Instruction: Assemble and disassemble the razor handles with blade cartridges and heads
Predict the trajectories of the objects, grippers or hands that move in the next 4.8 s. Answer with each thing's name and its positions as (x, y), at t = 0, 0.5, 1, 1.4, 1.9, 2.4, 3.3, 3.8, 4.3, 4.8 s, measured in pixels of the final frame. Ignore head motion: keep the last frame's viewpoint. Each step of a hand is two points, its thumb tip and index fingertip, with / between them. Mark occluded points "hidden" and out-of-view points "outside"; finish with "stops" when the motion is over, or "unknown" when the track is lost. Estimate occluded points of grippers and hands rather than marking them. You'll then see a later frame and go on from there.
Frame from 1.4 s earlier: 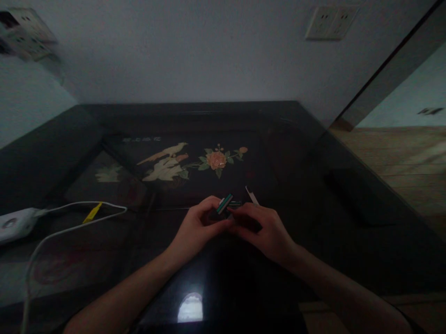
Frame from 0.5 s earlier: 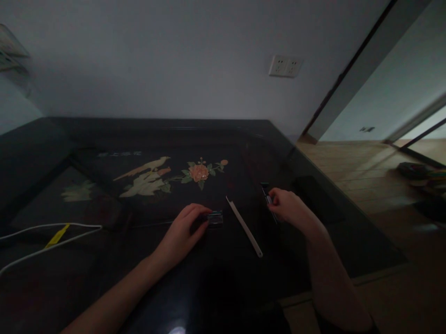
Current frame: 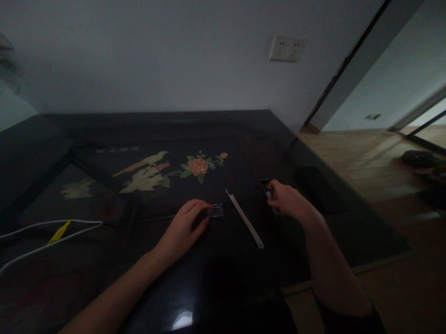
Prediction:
black and silver razor: (270, 196) (270, 199) (269, 199) (263, 202) (253, 215) (250, 221) (251, 230) hidden hidden hidden
clear blade cartridge case: (215, 211) (215, 211) (216, 211) (215, 211) (215, 211) (215, 210) (216, 209) (212, 213) (211, 218) (211, 219)
left hand: (207, 217)/(213, 210) (206, 216)/(212, 210) (206, 216)/(212, 210) (207, 216)/(213, 210) (208, 217)/(213, 206) (209, 220)/(212, 203) (209, 221)/(211, 199) (202, 211)/(204, 204) (204, 214)/(207, 208) (206, 215)/(207, 211)
right hand: (270, 202)/(268, 193) (268, 200)/(269, 194) (268, 201)/(267, 194) (262, 205)/(261, 198) (252, 218)/(253, 210) (245, 224)/(250, 217) (222, 224)/(216, 197) (218, 226)/(214, 203) (216, 231)/(212, 208) (218, 231)/(213, 208)

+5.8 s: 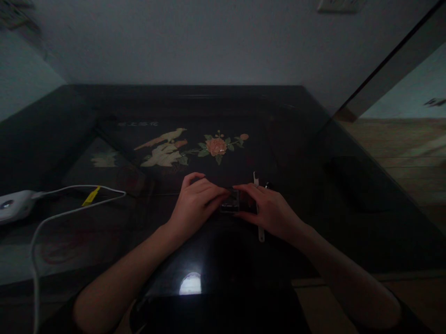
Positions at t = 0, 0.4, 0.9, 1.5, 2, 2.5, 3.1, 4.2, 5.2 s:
left hand: (224, 194)/(228, 196) (225, 197)/(226, 199) (223, 197)/(226, 191) (225, 199)/(229, 196) (224, 197)/(231, 194) (224, 191)/(226, 190) (225, 195)/(225, 194) (226, 196)/(224, 182) (231, 197)/(232, 188)

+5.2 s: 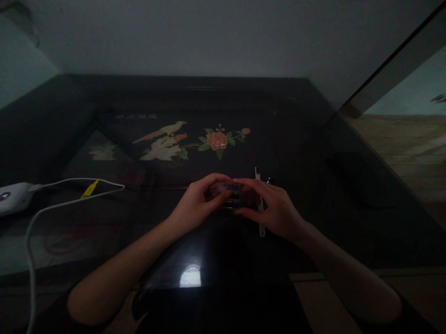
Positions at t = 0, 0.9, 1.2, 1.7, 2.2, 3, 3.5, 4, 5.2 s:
black and silver razor: hidden hidden hidden hidden (275, 203) (275, 203) (276, 204) (271, 189) (273, 180)
slim pale eyebrow razor: (261, 204) (261, 204) (261, 204) (261, 204) (261, 204) (261, 204) (261, 201) (261, 187) (265, 185)
clear blade cartridge case: (231, 196) (231, 194) (232, 188) (237, 193) (277, 160) (289, 191) (288, 193) hidden (284, 179)
left hand: (232, 192)/(233, 183) (234, 194)/(232, 182) (232, 193)/(234, 175) (235, 201)/(237, 181) (232, 193)/(237, 183) (262, 231)/(268, 194) (266, 226)/(266, 190) (267, 207)/(267, 177) (266, 208)/(273, 186)
right hand: (234, 210)/(233, 183) (235, 209)/(232, 181) (239, 201)/(234, 175) (236, 206)/(229, 181) (268, 170)/(272, 149) (289, 203)/(283, 186) (274, 204)/(280, 201) (267, 184)/(270, 188) (282, 191)/(278, 176)

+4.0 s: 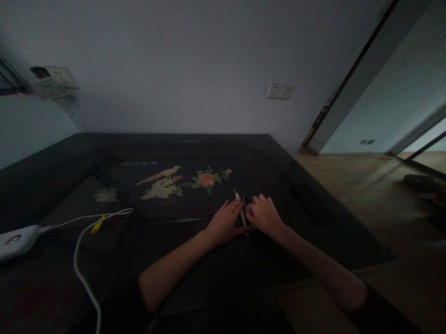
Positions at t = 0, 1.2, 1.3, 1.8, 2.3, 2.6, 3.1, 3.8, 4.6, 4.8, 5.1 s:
slim pale eyebrow razor: (242, 213) (243, 210) (242, 211) (243, 210) (243, 208) (236, 199) stops
left hand: (249, 230)/(246, 205) (248, 231)/(251, 212) (248, 231)/(250, 211) (244, 228)/(246, 207) (244, 220)/(245, 211) (223, 223)/(217, 232) (217, 241)/(215, 247) (217, 252)/(213, 257) stops
right hand: (246, 211)/(250, 214) (259, 216)/(255, 204) (259, 216)/(255, 204) (254, 213)/(253, 204) (251, 198)/(253, 196) (230, 215)/(228, 213) (221, 243)/(221, 246) (225, 250)/(225, 253) stops

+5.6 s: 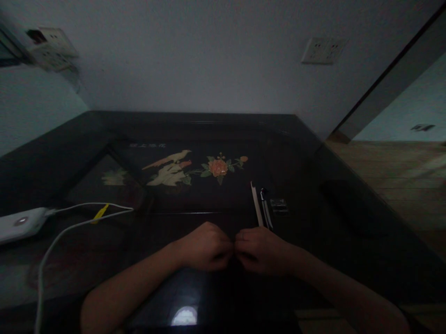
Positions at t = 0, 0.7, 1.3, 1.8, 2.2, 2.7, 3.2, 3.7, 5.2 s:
right hand: (240, 257)/(239, 259) (240, 257)/(239, 258) (240, 257)/(239, 259) (239, 257)/(239, 258) (239, 258)/(238, 258) (239, 256)/(239, 258) (239, 256)/(239, 258) (239, 256)/(238, 257) (256, 216)/(253, 214)

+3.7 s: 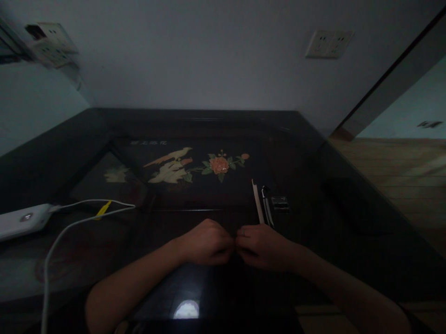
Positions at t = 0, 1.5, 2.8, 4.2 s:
slim pale eyebrow razor: (259, 206) (255, 210) (196, 201) (204, 216)
clear blade cartridge case: (280, 202) (280, 202) hidden (253, 194)
left hand: (228, 250)/(223, 255) (230, 246)/(224, 252) (200, 191)/(201, 194) (208, 201)/(209, 198)
right hand: (240, 252)/(239, 253) (257, 213)/(254, 211) (261, 205)/(259, 199) (246, 196)/(246, 192)

